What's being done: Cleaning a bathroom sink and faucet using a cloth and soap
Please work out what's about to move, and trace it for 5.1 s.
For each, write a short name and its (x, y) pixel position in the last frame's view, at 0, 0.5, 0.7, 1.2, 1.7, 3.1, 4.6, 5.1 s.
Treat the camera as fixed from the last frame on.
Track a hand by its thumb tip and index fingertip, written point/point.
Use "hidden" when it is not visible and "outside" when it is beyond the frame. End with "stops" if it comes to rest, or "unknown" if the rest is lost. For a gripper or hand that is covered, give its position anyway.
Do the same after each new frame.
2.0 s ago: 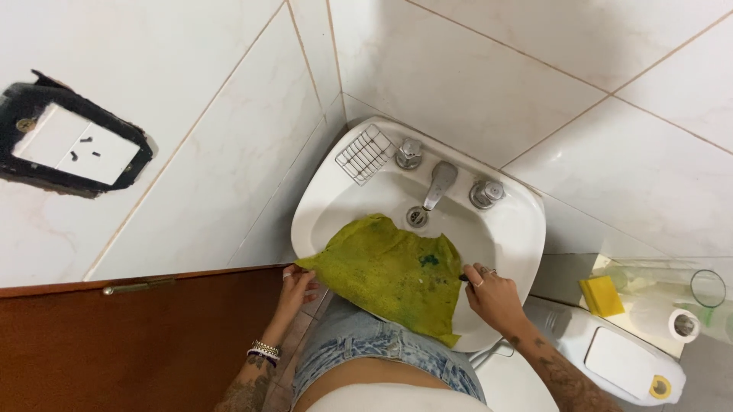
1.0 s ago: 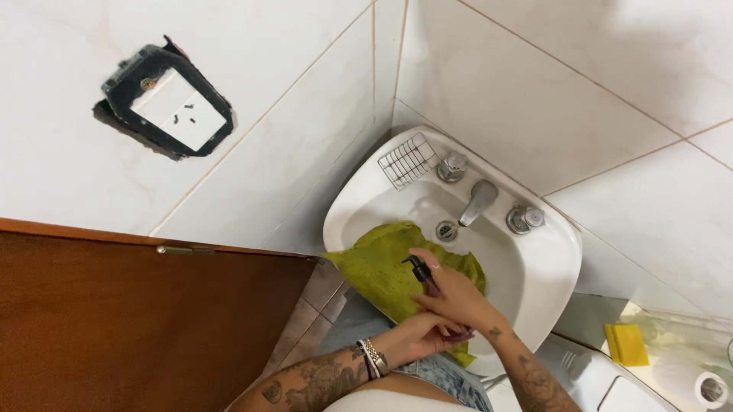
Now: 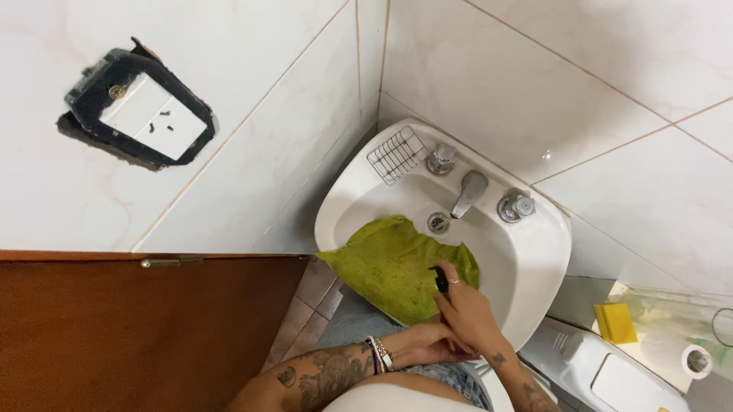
yellow-green cleaning cloth: (395, 265) (395, 265) (395, 265) (395, 265) (430, 261) (459, 249) (474, 256) (499, 256)
pink soap bottle with black pump: (447, 298) (458, 301) (433, 267) (405, 152) stops
left hand: (470, 344)/(477, 324) (471, 333)/(459, 291) (449, 282)/(428, 250) (421, 170)/(398, 142) (360, 279)/(365, 239) (422, 236)/(416, 243) (456, 276)/(449, 256) (452, 271)/(446, 272)
right hand: (436, 296)/(433, 268) (464, 264)/(474, 270) (468, 264)/(475, 252) (452, 328)/(467, 305) (455, 342)/(454, 338) (421, 276)/(422, 266) (441, 232)/(439, 236) (474, 226)/(461, 244)

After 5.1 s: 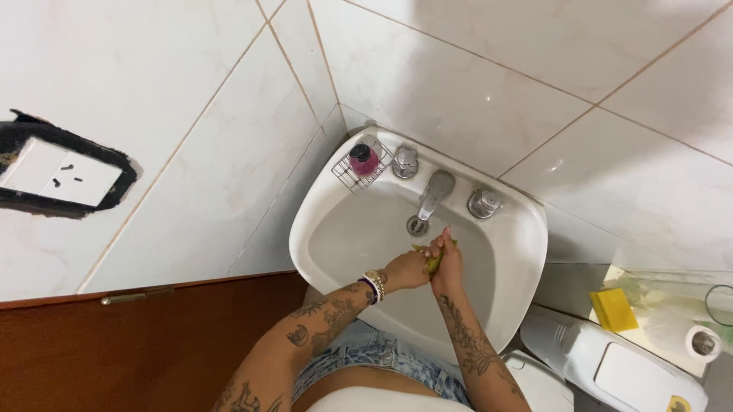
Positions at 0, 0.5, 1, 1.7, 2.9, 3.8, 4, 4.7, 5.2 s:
yellow-green cleaning cloth: (433, 260) (429, 270) (431, 266) (434, 266) (422, 263) (415, 262) (429, 267) (434, 260) (436, 258)
left hand: (432, 273)/(428, 274) (437, 275)/(420, 278) (439, 255)/(416, 249) (430, 254)/(425, 254) (419, 242)/(423, 250) (415, 235)/(419, 242) (422, 244)/(429, 252) (430, 244)/(438, 253) (428, 235)/(425, 241)
right hand: (448, 226)/(437, 245) (445, 230)/(441, 256) (447, 252)/(451, 256) (455, 253)/(458, 254) (432, 243)/(426, 253) (436, 243)/(424, 253) (439, 240)/(425, 251) (436, 242)/(433, 232) (460, 262)/(444, 249)

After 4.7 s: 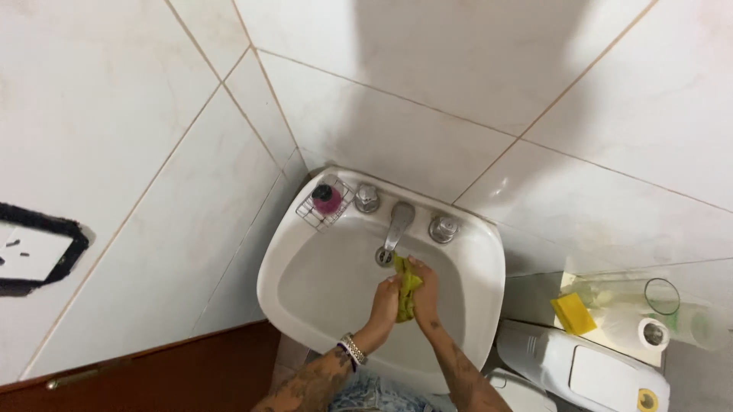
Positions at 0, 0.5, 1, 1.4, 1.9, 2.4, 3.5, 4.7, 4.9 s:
yellow-green cleaning cloth: (405, 290) (406, 288) (406, 284) (398, 285) (399, 282) (393, 265) (390, 281) (394, 299) (395, 294)
left hand: (399, 275)/(408, 282) (396, 267)/(393, 273) (415, 289)/(392, 254) (391, 249)/(397, 253) (395, 249)/(397, 252) (385, 258)/(395, 270) (360, 254)/(379, 256) (376, 261)/(375, 252) (388, 277)/(383, 269)
right hand: (405, 271)/(401, 262) (429, 289)/(413, 278) (428, 279)/(424, 265) (409, 281)/(412, 271) (421, 263)/(413, 276) (391, 255)/(390, 282) (418, 270)/(412, 276) (406, 269)/(398, 271) (401, 258)/(393, 269)

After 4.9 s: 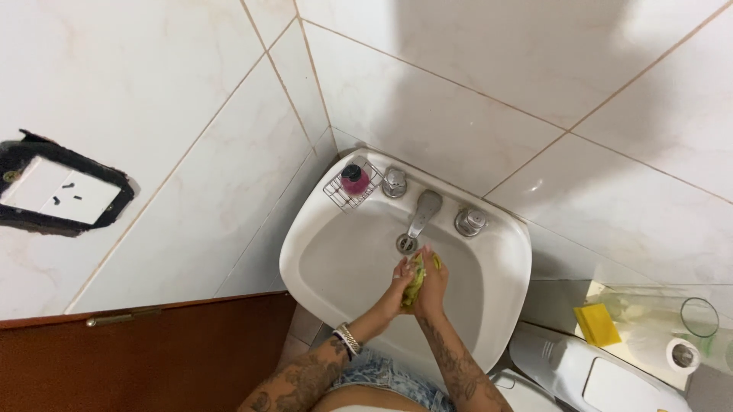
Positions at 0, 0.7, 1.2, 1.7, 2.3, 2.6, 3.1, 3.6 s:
yellow-green cleaning cloth: (415, 282) (411, 269) (407, 277) (415, 290) (412, 279) (406, 282) (394, 276) (410, 281)
left hand: (410, 264)/(405, 256) (416, 292)/(414, 284) (411, 293)/(405, 297) (415, 302)/(407, 303) (405, 263)/(402, 264) (404, 266)/(409, 261) (392, 256)/(396, 264) (401, 252)/(409, 262)
right hand: (425, 246)/(415, 257) (393, 256)/(399, 250) (398, 253)/(396, 266) (418, 257)/(415, 278) (412, 284)/(411, 264) (411, 297)/(413, 295) (395, 312)/(397, 311) (412, 285)/(405, 276)

